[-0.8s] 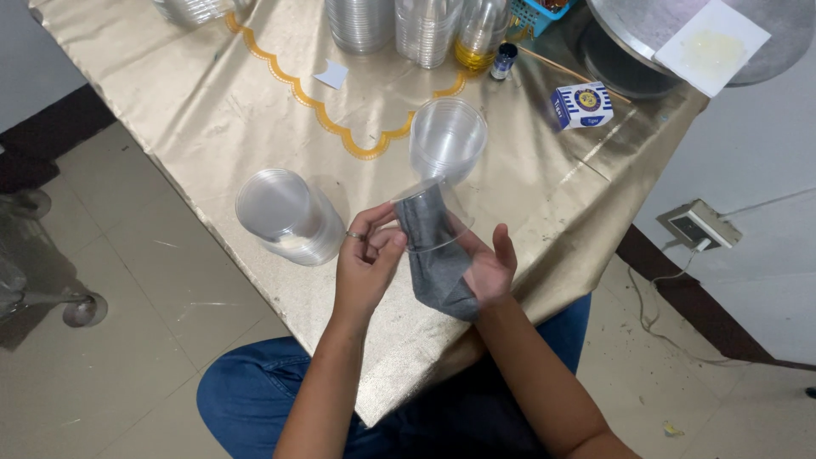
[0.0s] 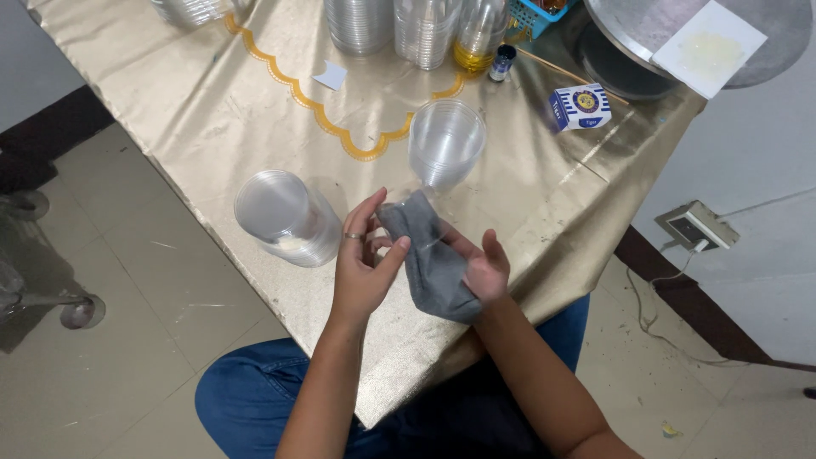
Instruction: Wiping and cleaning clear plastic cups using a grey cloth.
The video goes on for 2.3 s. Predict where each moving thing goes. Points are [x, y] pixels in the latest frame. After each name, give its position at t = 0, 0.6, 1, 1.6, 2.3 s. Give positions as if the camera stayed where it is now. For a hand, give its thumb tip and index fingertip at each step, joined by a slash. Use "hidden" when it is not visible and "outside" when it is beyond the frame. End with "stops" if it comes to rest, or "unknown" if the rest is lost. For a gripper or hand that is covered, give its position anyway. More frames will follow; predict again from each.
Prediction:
clear plastic cup: [408, 224] [402, 235] [380, 220] [384, 250] [417, 251]
grey cloth: [432, 263] [414, 280] [454, 291] [410, 253] [437, 259]
left hand: [404, 240]/[381, 193] [403, 244]/[384, 196] [368, 233]/[355, 187] [412, 270]/[378, 199] [446, 287]/[397, 207]
right hand: [497, 229]/[425, 221] [496, 238]/[398, 237] [486, 245]/[462, 247] [403, 277]/[389, 236] [467, 227]/[429, 214]

